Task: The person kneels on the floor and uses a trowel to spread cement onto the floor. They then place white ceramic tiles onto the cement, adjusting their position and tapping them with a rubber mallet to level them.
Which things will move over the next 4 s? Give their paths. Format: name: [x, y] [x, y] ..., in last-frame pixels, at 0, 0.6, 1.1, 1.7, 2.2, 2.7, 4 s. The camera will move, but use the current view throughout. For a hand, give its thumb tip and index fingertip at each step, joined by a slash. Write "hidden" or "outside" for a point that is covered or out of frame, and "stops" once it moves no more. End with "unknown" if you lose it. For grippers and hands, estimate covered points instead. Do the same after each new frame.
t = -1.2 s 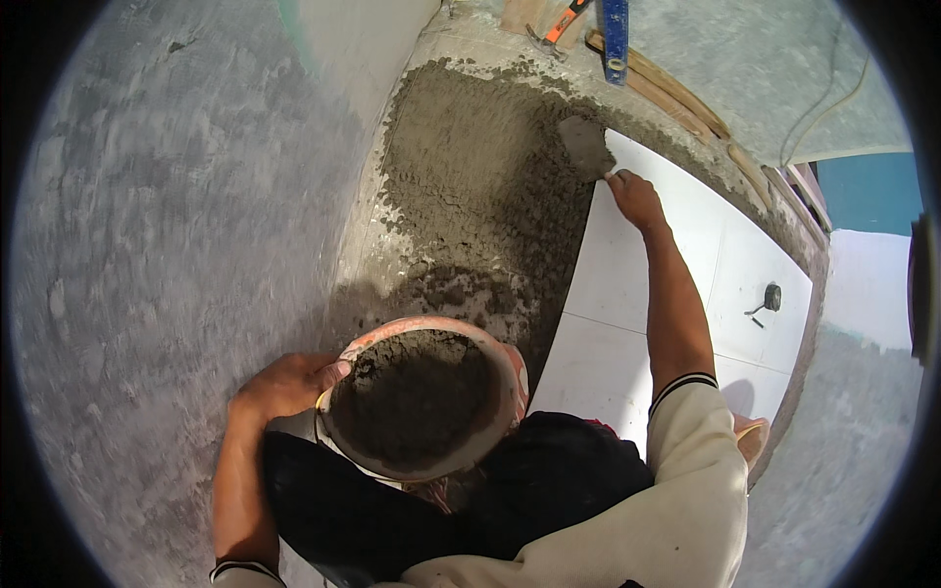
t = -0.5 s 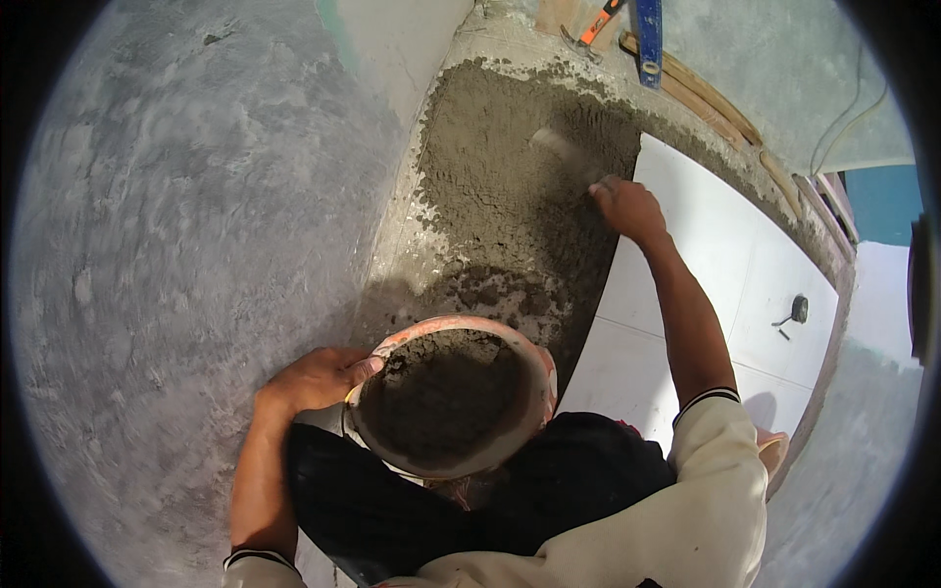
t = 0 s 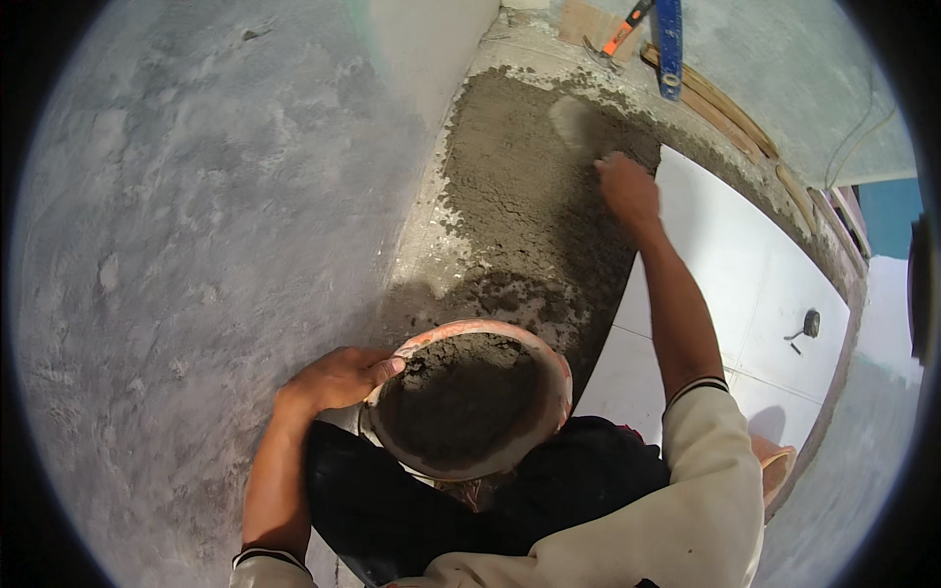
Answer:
orange bucket of cement: [466, 400] [467, 398] [467, 399] [492, 407] [486, 422] [472, 401] [478, 405]
metal cement trowel: [584, 135] [558, 103] [636, 162] [583, 377] [498, 409] hidden [647, 326]
left hand: [404, 364]/[396, 362] [406, 365]/[395, 368] [400, 364]/[392, 370] [473, 350]/[455, 349] [447, 377]/[434, 373] [398, 371]/[379, 388] [407, 373]/[389, 388]
right hand: [600, 167]/[613, 174] [573, 127]/[586, 129] [644, 186]/[656, 194] [602, 413]/[620, 406] [507, 420]/[526, 414] [569, 432]/[572, 429] [662, 352]/[669, 355]

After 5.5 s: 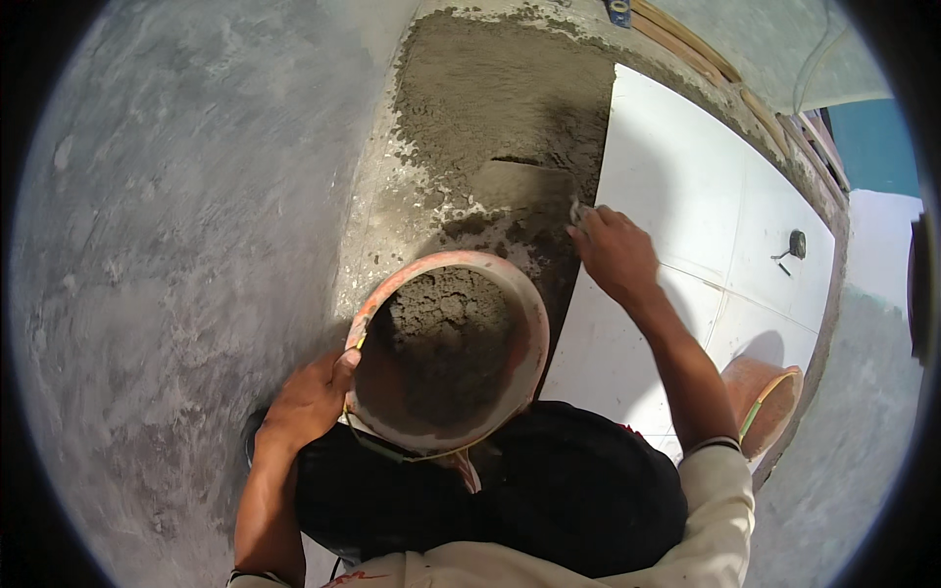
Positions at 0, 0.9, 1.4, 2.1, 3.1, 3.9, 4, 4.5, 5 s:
orange bucket of cement: [447, 353] [445, 346] [457, 350] [428, 347] [433, 351] [455, 345] [454, 348] [430, 355] [414, 381]
metal cement trowel: [538, 191] [534, 211] [533, 287] [467, 334] [476, 149] [556, 309] [533, 319] [449, 349] [466, 189]
left hand: [353, 354]/[345, 377] [353, 344]/[347, 368] [409, 331]/[399, 358] [357, 345]/[348, 363] [351, 376]/[345, 385] [410, 337]/[394, 370] [415, 343]/[400, 375] [368, 353]/[359, 365] [345, 421]/[336, 401]
right hand: [582, 221]/[592, 217] [565, 240]/[573, 254] [570, 323]/[581, 305] [513, 353]/[533, 339] [518, 156]/[526, 147] [597, 338]/[612, 334] [557, 344]/[574, 338] [485, 363]/[505, 353] [501, 223]/[523, 227]

